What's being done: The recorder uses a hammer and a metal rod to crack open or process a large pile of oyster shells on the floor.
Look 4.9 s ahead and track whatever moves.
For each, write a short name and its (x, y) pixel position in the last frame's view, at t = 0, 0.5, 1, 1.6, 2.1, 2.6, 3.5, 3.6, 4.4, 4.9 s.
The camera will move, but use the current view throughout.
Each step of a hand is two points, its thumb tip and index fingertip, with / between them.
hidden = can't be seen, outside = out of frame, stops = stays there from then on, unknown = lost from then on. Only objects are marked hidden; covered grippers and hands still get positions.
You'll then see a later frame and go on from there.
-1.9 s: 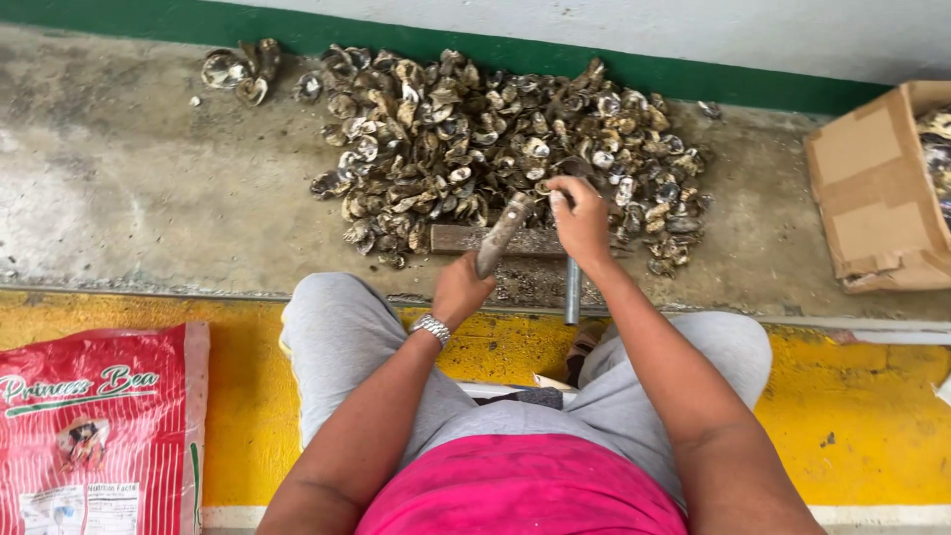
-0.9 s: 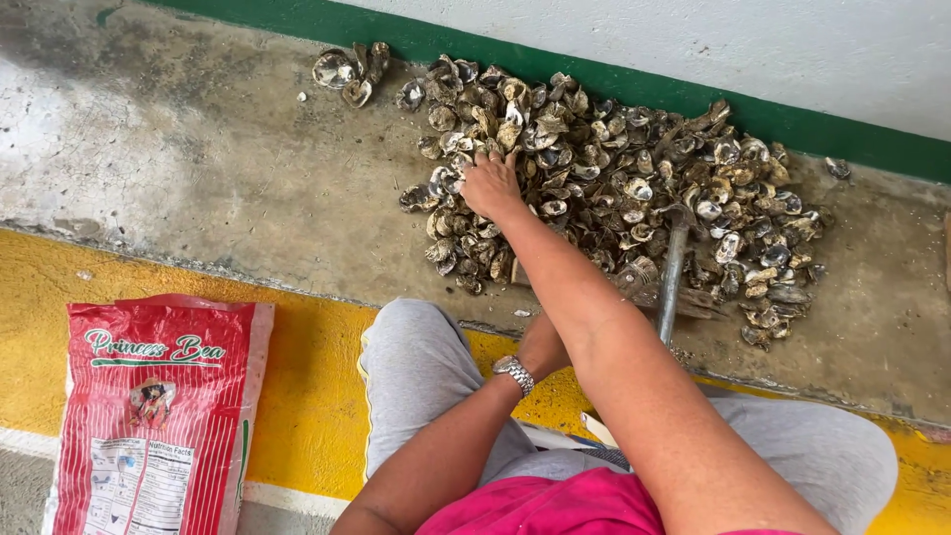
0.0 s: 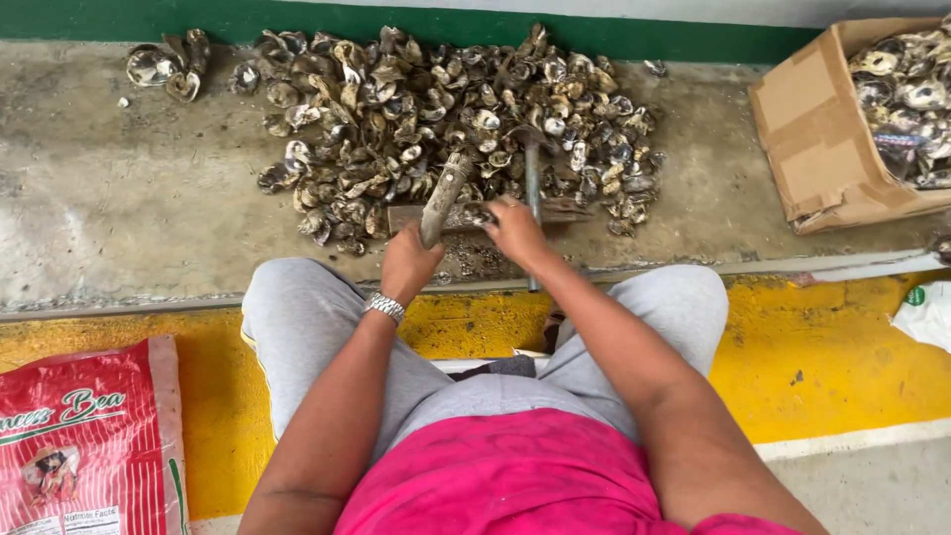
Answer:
metal-handled claw hammer: (533, 196) (535, 199) (557, 179) (521, 251) (513, 245) (511, 250) (549, 209) (546, 205) (535, 206) (535, 206)
thick gray rod punch: (443, 201) (442, 220) (444, 223) (446, 226) (446, 225) (444, 227) (454, 230) (447, 225) (460, 225) (439, 208)
small white and brown oyster shell: (477, 214) (480, 219) (480, 219) (480, 219) (480, 219) (480, 219) (480, 219) (480, 219) (498, 209) (506, 217)
left hand: (438, 249)/(423, 243) (430, 267)/(417, 248) (430, 270)/(419, 256) (433, 269)/(420, 254) (437, 267)/(421, 254) (438, 271)/(422, 262) (436, 270)/(425, 251) (441, 271)/(428, 248) (445, 266)/(435, 250) (441, 254)/(426, 243)
right hand: (487, 230)/(486, 210) (525, 212)/(543, 192) (547, 197)/(551, 190) (522, 279)/(524, 243) (518, 278)/(525, 238) (519, 283)/(532, 244) (539, 216)/(550, 194) (542, 218)/(554, 196) (502, 208)/(501, 187) (518, 215)/(511, 199)

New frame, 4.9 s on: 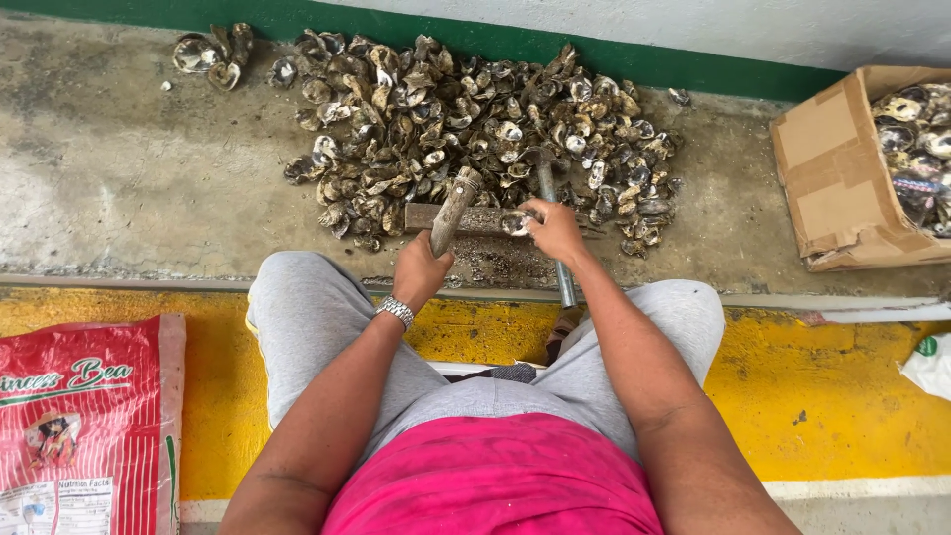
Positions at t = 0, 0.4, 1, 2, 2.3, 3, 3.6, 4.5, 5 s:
thick gray rod punch: (452, 211) (458, 215) (466, 216) (487, 205) (488, 197) (485, 198) (459, 203) (452, 215) (455, 214)
small white and brown oyster shell: (516, 223) outside hidden hidden hidden hidden hidden hidden hidden
pearly white oyster shell: (325, 147) (325, 147) (325, 147) (320, 137) (318, 135) (329, 136) (465, 186) (498, 210) (494, 216)
left hand: (450, 256)/(436, 244) (454, 257)/(439, 247) (458, 258)/(446, 242) (471, 258)/(462, 240) (470, 253)/(464, 239) (473, 250)/(463, 246) (460, 248)/(444, 236) (445, 258)/(429, 250) (447, 257)/(428, 240)
right hand: (529, 223)/(523, 207) (726, 160)/(735, 147) (531, 178)/(527, 165) (322, 160)/(292, 140) (336, 158)/(332, 154) (335, 150)/(338, 142) (506, 194)/(496, 181) (508, 219)/(509, 193) (546, 220)/(558, 214)

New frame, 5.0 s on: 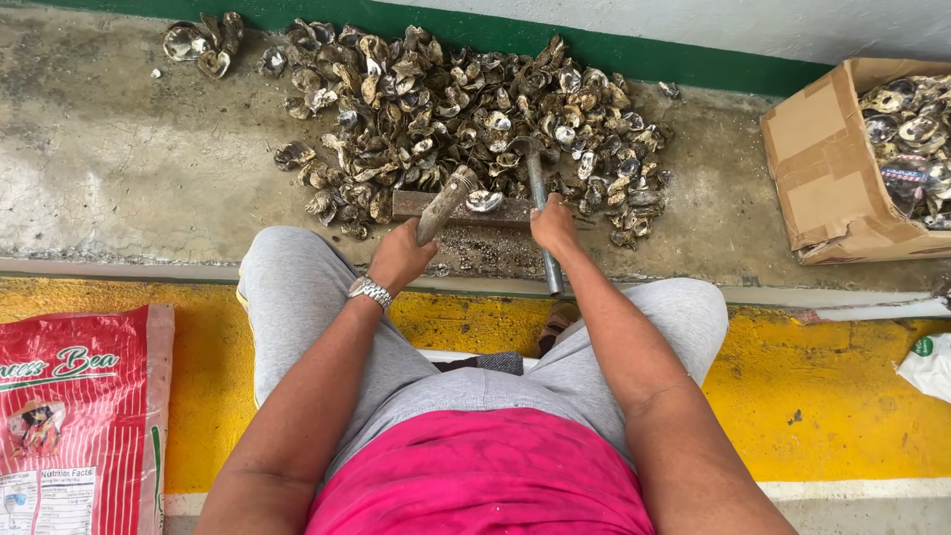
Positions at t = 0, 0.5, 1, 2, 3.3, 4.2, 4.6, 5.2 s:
metal-handled claw hammer: (542, 211) (544, 174) (526, 204) (525, 224) (516, 232) (543, 218) stops
thick gray rod punch: (444, 205) (448, 199) (451, 200) (457, 205) (457, 208) (458, 212) (460, 220) (466, 220)
left hand: (436, 248)/(418, 231) (435, 239)/(423, 227) (440, 239)/(423, 230) (439, 244)/(423, 236) (443, 245)/(423, 237) (444, 253)/(425, 243) stops
right hand: (536, 214)/(548, 208) (534, 190)/(537, 182) (520, 225)/(540, 173) (520, 247)/(538, 202) (518, 255)/(528, 213) (536, 226)/(557, 191) (537, 233)/(542, 194) (533, 227)/(538, 197)

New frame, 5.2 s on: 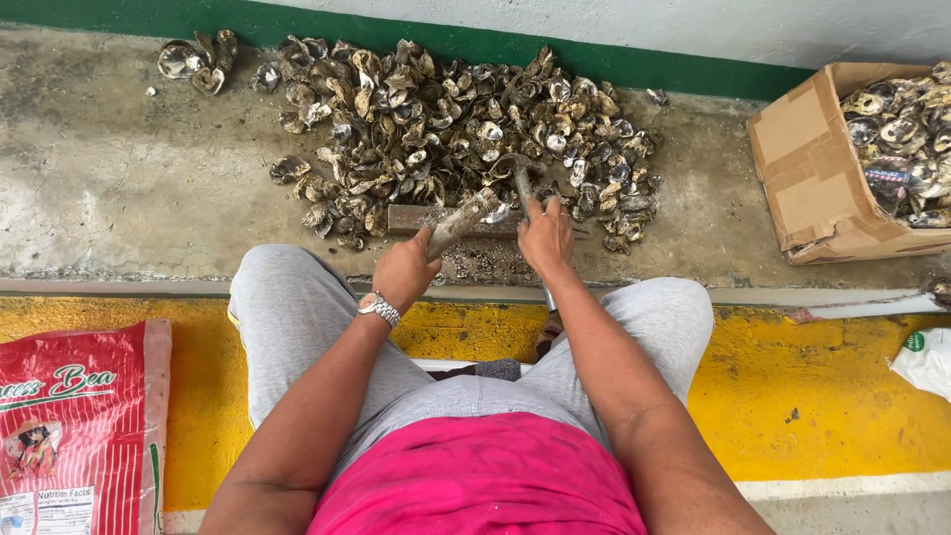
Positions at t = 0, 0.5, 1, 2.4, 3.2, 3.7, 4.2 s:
thick gray rod punch: (459, 223) (466, 224) (458, 207) (459, 190) (479, 194) (442, 185) (432, 204)
dark oyster shell: (288, 169) (288, 169) (288, 169) (288, 169) (286, 173) (449, 116) (470, 211)
left hand: (437, 261)/(429, 238) (447, 264)/(436, 238) (447, 249)/(435, 229) (455, 241)/(437, 239) (443, 225)/(429, 210) (440, 223)/(428, 209) (430, 241)/(413, 236)
right hand: (527, 229)/(531, 200) (512, 219)/(515, 205) (511, 217)/(515, 203) (349, 157)/(344, 142) (306, 179)/(283, 144) (453, 113)/(450, 100) (473, 225)/(486, 177)

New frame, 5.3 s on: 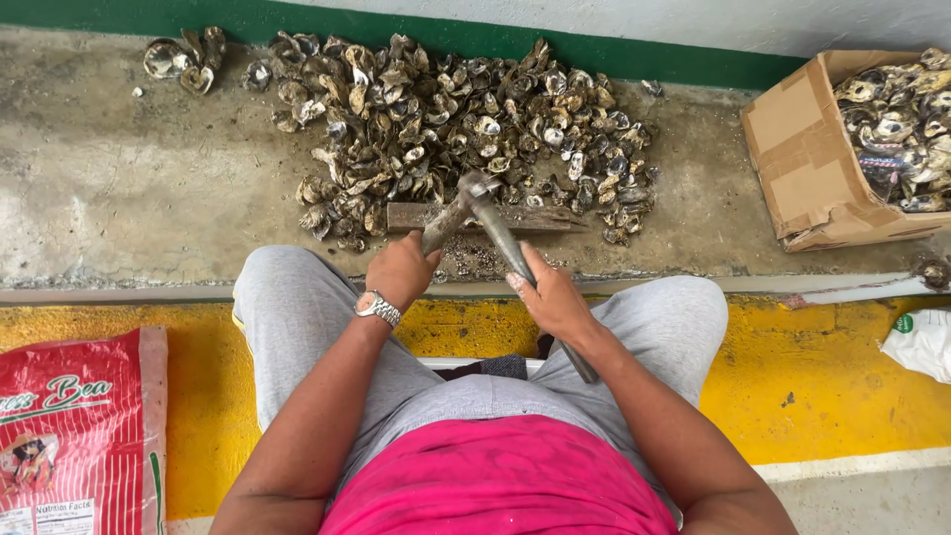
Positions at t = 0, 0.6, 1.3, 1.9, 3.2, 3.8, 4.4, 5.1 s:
metal-handled claw hammer: (513, 256) (510, 252) (513, 260) (507, 262) (549, 215) stops
thick gray rod punch: (444, 224) (446, 227) (449, 227) (447, 231) (449, 218) (464, 220) (449, 203) (455, 210)
dark oyster shell: hidden hidden hidden hidden (488, 213) (522, 204) (943, 52) hidden
left hand: (442, 255)/(419, 248) (446, 256)/(423, 252) (447, 254)/(425, 250) (446, 255)/(424, 250) (441, 253)/(423, 253) (455, 253)/(438, 231) (447, 235)/(428, 225) (459, 236)/(439, 227)
right hand: (515, 275)/(528, 239) (510, 280)/(527, 238) (514, 281)/(529, 245) (511, 282)/(524, 245) (546, 221)/(552, 197) (527, 205)/(525, 199) (696, 144)/(702, 135) (457, 166)/(451, 153)

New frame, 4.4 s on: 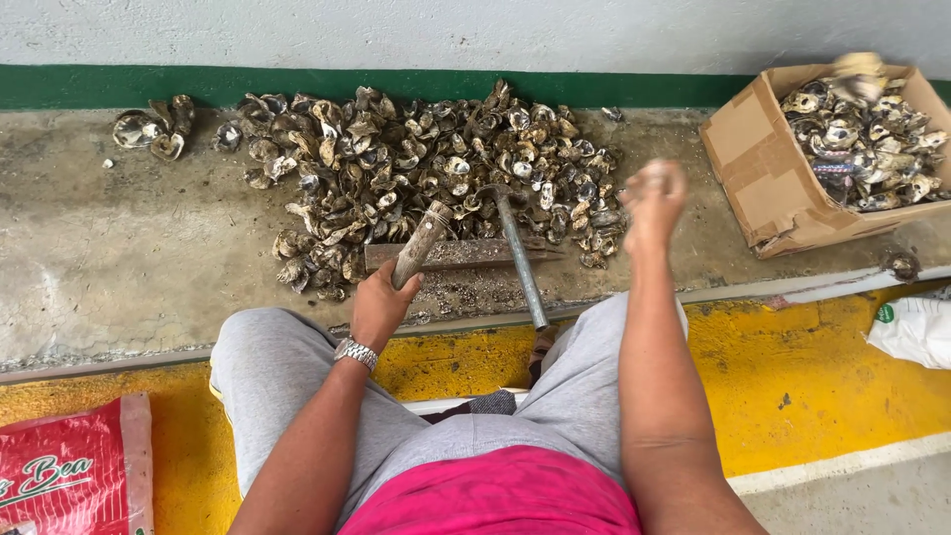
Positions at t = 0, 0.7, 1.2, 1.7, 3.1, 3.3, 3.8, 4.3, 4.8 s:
metal-handled claw hammer: (519, 256) (519, 256) (519, 256) (519, 256) (515, 245) (515, 246) (494, 280) (494, 288) (488, 294)
thick gray rod punch: (419, 245) (425, 252) (456, 232) (460, 229) (422, 261) (427, 265) stops
small tan oyster shell: hidden hidden hidden (298, 200) (460, 249) (460, 249) hidden hidden hidden
left hand: (419, 278)/(400, 268) (431, 277)/(412, 270) (440, 288)/(431, 289) (439, 290)/(430, 294) (421, 293)/(402, 297) stops
right hand: (650, 169)/(655, 159) (422, 211)/(415, 198) (290, 209)/(286, 203) (301, 177)/(300, 182) (511, 258)/(527, 235) (510, 256)/(518, 247) (501, 304)/(492, 283) (494, 315)/(489, 290) (489, 318)/(488, 300)

